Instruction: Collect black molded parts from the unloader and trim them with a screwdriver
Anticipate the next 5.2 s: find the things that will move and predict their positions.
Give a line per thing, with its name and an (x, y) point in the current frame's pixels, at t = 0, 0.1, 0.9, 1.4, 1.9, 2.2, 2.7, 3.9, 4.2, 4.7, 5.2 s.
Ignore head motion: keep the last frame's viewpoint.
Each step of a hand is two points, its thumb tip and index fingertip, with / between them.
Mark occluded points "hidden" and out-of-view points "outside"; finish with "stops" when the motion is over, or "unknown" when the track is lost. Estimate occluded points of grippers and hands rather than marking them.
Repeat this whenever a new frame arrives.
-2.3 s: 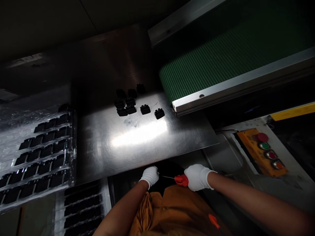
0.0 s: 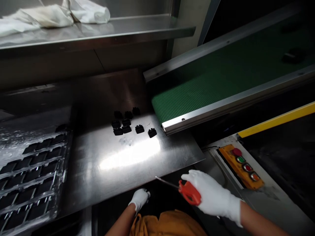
red-handled tool with metal shaft: (188, 192) (199, 183) (203, 112) (202, 117) stops
black molded part: hidden hidden (143, 182) (132, 187) (132, 192) (148, 182) (144, 173) (114, 202) (111, 199) (130, 172) (131, 170)
black molded part: hidden hidden (130, 182) (117, 187) (119, 192) (117, 201) (122, 187) outside outside outside outside
left hand: (152, 191)/(151, 194) (151, 194)/(151, 196) (137, 190)/(131, 191) (124, 197)/(120, 201) (130, 198)/(125, 204) (127, 198)/(126, 202) (119, 187)/(123, 198) outside outside outside outside
right hand: (195, 194)/(188, 188) (201, 184)/(190, 170) (194, 122)/(204, 112) (158, 187)/(160, 156) (123, 217)/(120, 179) (142, 207)/(144, 162) (150, 168)/(141, 162) (118, 200)/(112, 184) (109, 204)/(111, 179) (125, 182)/(127, 164) (130, 187)/(133, 165)

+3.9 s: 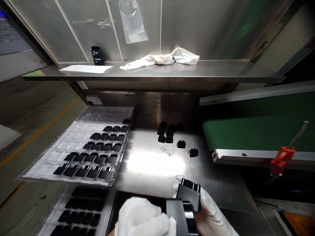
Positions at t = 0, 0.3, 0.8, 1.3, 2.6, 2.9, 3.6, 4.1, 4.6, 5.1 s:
black molded part: (189, 194) (182, 191) (174, 177) stops
black molded part: (180, 218) (171, 213) (158, 207) (165, 205) (193, 199) (187, 203) (179, 207) (178, 213) (183, 217) (185, 219)
left hand: (167, 224)/(171, 229) (157, 218)/(161, 222) (141, 222)/(150, 220) (149, 211)/(156, 211) (180, 188)/(203, 205) (178, 184)/(205, 213) unknown
right hand: (201, 194)/(182, 179) (188, 193)/(176, 175) (170, 184)/(172, 169) (176, 191)/(179, 172) (195, 216)/(177, 185) (194, 218)/(184, 209) (183, 206)/(176, 186) (184, 196)/(178, 195) (186, 183)/(186, 202) (184, 190)/(186, 206)

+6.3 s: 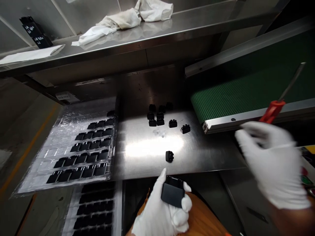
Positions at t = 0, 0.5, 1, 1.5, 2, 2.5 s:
red-handled tool with metal shaft: (272, 112) (271, 113) (225, 203) (207, 191) (207, 189) (202, 188)
black molded part: (173, 191) (178, 193) (163, 187) (172, 191) stops
left hand: (164, 169)/(189, 190) (166, 169)/(193, 190) (169, 185)/(166, 189) (177, 185)/(172, 192) (175, 180)/(176, 191) (173, 178)/(174, 190)
right hand: (239, 133)/(242, 125) (247, 119)/(258, 113) (236, 206)/(239, 206) (220, 196)/(219, 193) (220, 195)/(219, 193) (215, 194)/(215, 192)

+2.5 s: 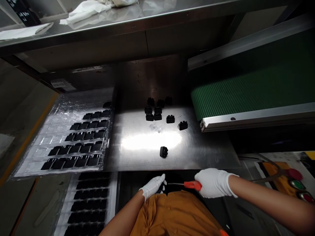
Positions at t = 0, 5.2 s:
red-handled tool with metal shaft: (192, 186) (193, 198)
black molded part: (164, 184) (143, 185)
left hand: (165, 173)/(166, 184) (152, 194)/(151, 181)
right hand: (204, 192)/(204, 190) (200, 201)/(187, 187)

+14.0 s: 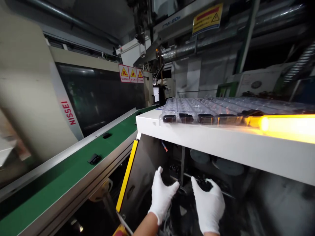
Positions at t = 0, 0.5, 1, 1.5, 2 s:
left hand: (176, 182)/(161, 167) (180, 171)/(176, 169) (180, 173)/(175, 169) (182, 169)/(177, 168) unknown

